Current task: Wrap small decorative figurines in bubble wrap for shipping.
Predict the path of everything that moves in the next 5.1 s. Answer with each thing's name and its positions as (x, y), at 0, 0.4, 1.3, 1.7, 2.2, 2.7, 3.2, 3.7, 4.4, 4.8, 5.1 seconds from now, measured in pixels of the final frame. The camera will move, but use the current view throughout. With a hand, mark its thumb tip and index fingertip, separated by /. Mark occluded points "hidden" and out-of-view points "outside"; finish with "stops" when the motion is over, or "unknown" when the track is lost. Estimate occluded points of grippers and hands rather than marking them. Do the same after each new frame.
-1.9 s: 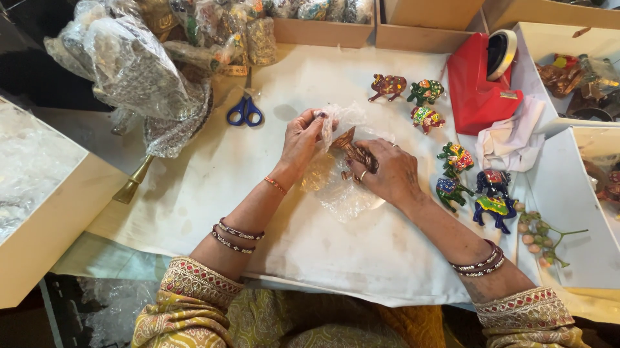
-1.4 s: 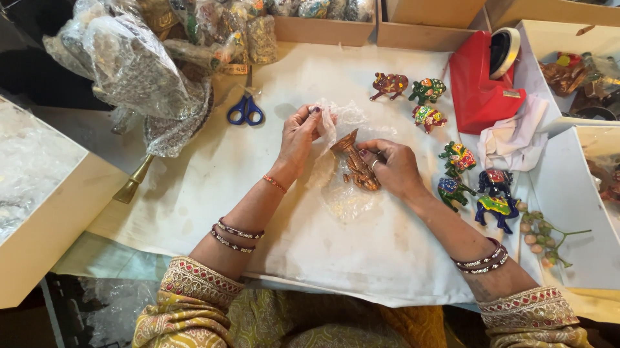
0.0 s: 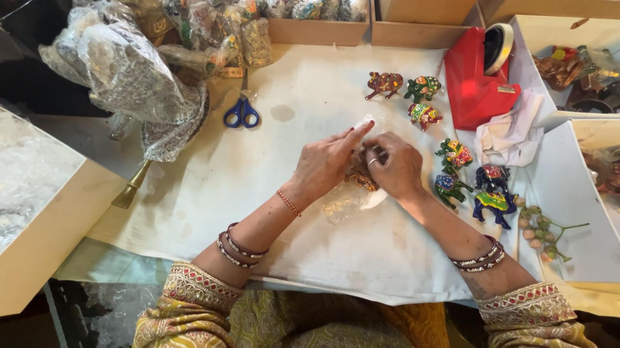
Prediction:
copper-brown figurine: (359, 172) (354, 172) (354, 165) (355, 163) (341, 154) (328, 154) (329, 157) (338, 159) (352, 161) (348, 162) (352, 158)
small bubble wrap sheet: (349, 186) (347, 190) (362, 160) (360, 159) (338, 142) (331, 147) (331, 152) (343, 147) (353, 160) (348, 158) (354, 156)
left hand: (349, 150)/(369, 120) (344, 152)/(363, 113) (349, 154)/(346, 146) (351, 156)/(350, 115) (331, 144)/(323, 110) (317, 120)/(303, 115) (333, 138)/(330, 139) (338, 159)/(341, 149) (331, 156)/(349, 148) (337, 157)/(344, 157) (336, 154)/(340, 153)
right hand: (370, 150)/(367, 141) (362, 152)/(356, 139) (358, 161)/(355, 144) (352, 169)/(351, 145) (344, 165)/(343, 147) (346, 169)/(338, 153) (347, 171)/(339, 156) (346, 169)/(346, 155) (365, 148)/(363, 140) (365, 156)/(357, 150) (392, 125)/(391, 113)

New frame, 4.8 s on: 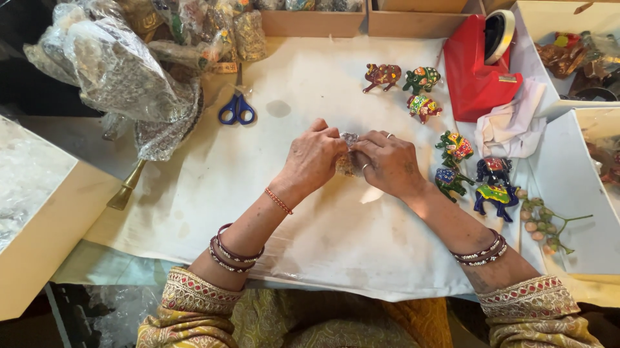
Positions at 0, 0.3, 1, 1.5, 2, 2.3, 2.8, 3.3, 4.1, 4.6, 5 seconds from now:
copper-brown figurine: (347, 159) (351, 155) (344, 150) (345, 150) (344, 150) (347, 152) (352, 156) (360, 151) (361, 150) (347, 149) (352, 149)
small bubble wrap sheet: (347, 155) (353, 152) (347, 146) (347, 147) (349, 147) (349, 148) (352, 154) (360, 151) (360, 147) (345, 148) (351, 147)
left hand: (335, 154)/(342, 154) (334, 151)/(339, 150) (332, 144)/(337, 143) (336, 148)/(340, 142) (331, 148)/(344, 143) (335, 147)/(345, 143) (341, 154)/(350, 141) (345, 152)/(354, 136) (344, 150)/(355, 137) (330, 124)/(331, 106) (342, 149)/(343, 146)
right hand: (363, 153)/(355, 147) (391, 120)/(390, 108) (363, 151)/(361, 122) (366, 144)/(364, 138) (360, 146)/(360, 130) (364, 148)/(363, 140) (372, 149)/(361, 140) (373, 140)/(371, 133) (376, 144)/(371, 140) (363, 152)/(360, 141) (363, 149)/(360, 140)

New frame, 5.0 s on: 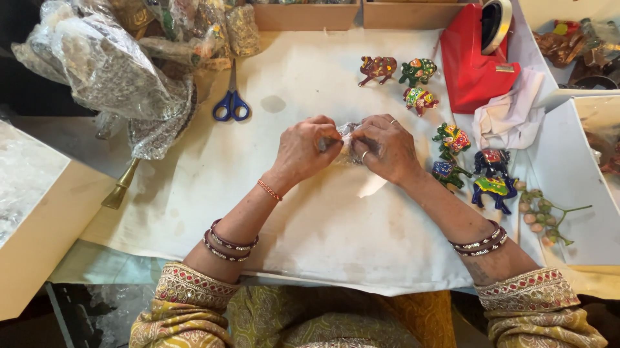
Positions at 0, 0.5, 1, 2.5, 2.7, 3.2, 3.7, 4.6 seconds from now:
copper-brown figurine: (348, 145) (350, 145) (350, 143) (357, 118) (358, 117) (356, 118) (356, 115) (354, 122)
small bubble wrap sheet: (347, 143) (350, 143) (350, 143) (357, 120) (358, 119) (357, 121) (358, 118) (355, 125)
left hand: (338, 145)/(338, 141) (344, 151)/(341, 144) (346, 154)/(334, 132) (331, 129)/(333, 113) (333, 129)/(340, 120) (347, 140)/(351, 131) (340, 144)/(335, 127) (350, 148)/(350, 140)
right hand: (359, 144)/(356, 136) (360, 144)/(359, 130) (358, 146)/(362, 120) (360, 125)/(355, 125) (364, 122)/(357, 121) (358, 127)/(356, 123) (362, 122)/(357, 120) (356, 133)/(355, 128)

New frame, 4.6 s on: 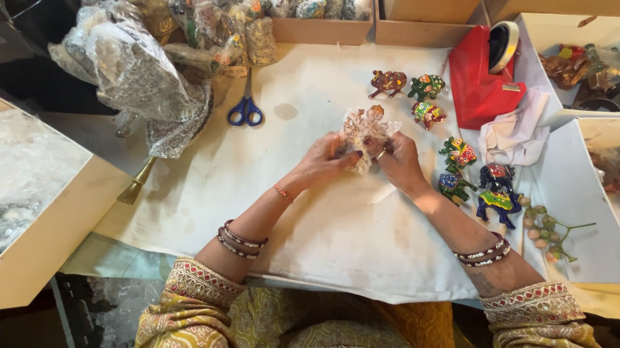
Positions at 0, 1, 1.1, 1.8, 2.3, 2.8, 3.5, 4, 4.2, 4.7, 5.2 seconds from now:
left hand: (360, 156)/(361, 149) (351, 153)/(358, 132) (352, 153)/(359, 133) (342, 145)/(350, 120) (353, 149)/(361, 130) (358, 150)/(362, 140) (363, 159)/(359, 138) (361, 158)/(358, 143) (360, 152)/(359, 147) (358, 150)/(362, 141) (364, 153)/(356, 144)
right hand: (367, 142)/(366, 137) (388, 131)/(387, 128) (390, 131)/(390, 129) (360, 149)/(379, 129) (394, 126)/(397, 130) (363, 143)/(368, 121) (366, 141)/(394, 120) (380, 126)/(395, 120) (400, 116)/(418, 100) (364, 144)/(373, 115) (373, 132)/(375, 124)

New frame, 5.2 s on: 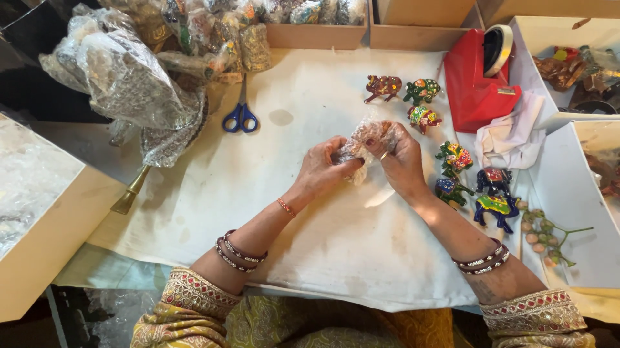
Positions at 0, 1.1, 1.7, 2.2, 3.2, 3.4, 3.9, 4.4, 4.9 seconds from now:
copper-brown figurine: (362, 144) (344, 129) (347, 132) (349, 138) (349, 135) (349, 132) (355, 136) (363, 147) (363, 144)
small bubble wrap sheet: (362, 144) (347, 128) (350, 132) (354, 139) (354, 136) (353, 134) (359, 136) (363, 147) (363, 145)
strip of clear tape: hidden hidden hidden (500, 83) (502, 119) (502, 119) (365, 153) (361, 159) (357, 158)
left hand: (360, 161)/(352, 151) (341, 148)/(344, 143) (344, 152)/(344, 151) (344, 157)/(342, 155) (345, 156)/(344, 152) (344, 154)/(342, 153) (353, 157)/(353, 153) (358, 168)/(343, 171) (356, 165)/(349, 167)
right hand: (369, 140)/(371, 131) (458, 94)/(464, 86) (517, 95)/(520, 94) (502, 85)/(507, 88) (504, 107)/(502, 119) (507, 112)/(506, 120) (377, 157)/(371, 153) (366, 161)/(374, 161) (365, 158)/(387, 146)

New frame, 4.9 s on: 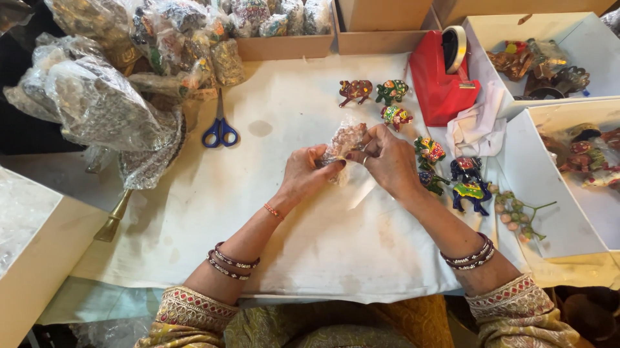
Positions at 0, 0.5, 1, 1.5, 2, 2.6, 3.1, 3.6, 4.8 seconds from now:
copper-brown figurine: (345, 143) (336, 134) (337, 134) (344, 145) (348, 148) (337, 155) (340, 157) stops
small bubble wrap sheet: (345, 144) (339, 134) (340, 135) (344, 147) (348, 152) (335, 159) (337, 159) (339, 160) (335, 164)
left hand: (340, 164)/(334, 166) (332, 156)/(334, 157) (334, 158)/(336, 155) (340, 164)/(337, 163) (337, 165)/(332, 141) (333, 155)/(329, 144) (332, 156)/(328, 150) (339, 165)/(341, 154) (333, 168)/(340, 156)
right hand: (348, 156)/(368, 143) (382, 127)/(396, 123) (366, 137)/(371, 132) (357, 152)/(351, 149) (360, 147)/(357, 142) (346, 163)/(352, 152) (358, 155)/(357, 150) (351, 159)/(354, 150) (350, 159)/(350, 150)

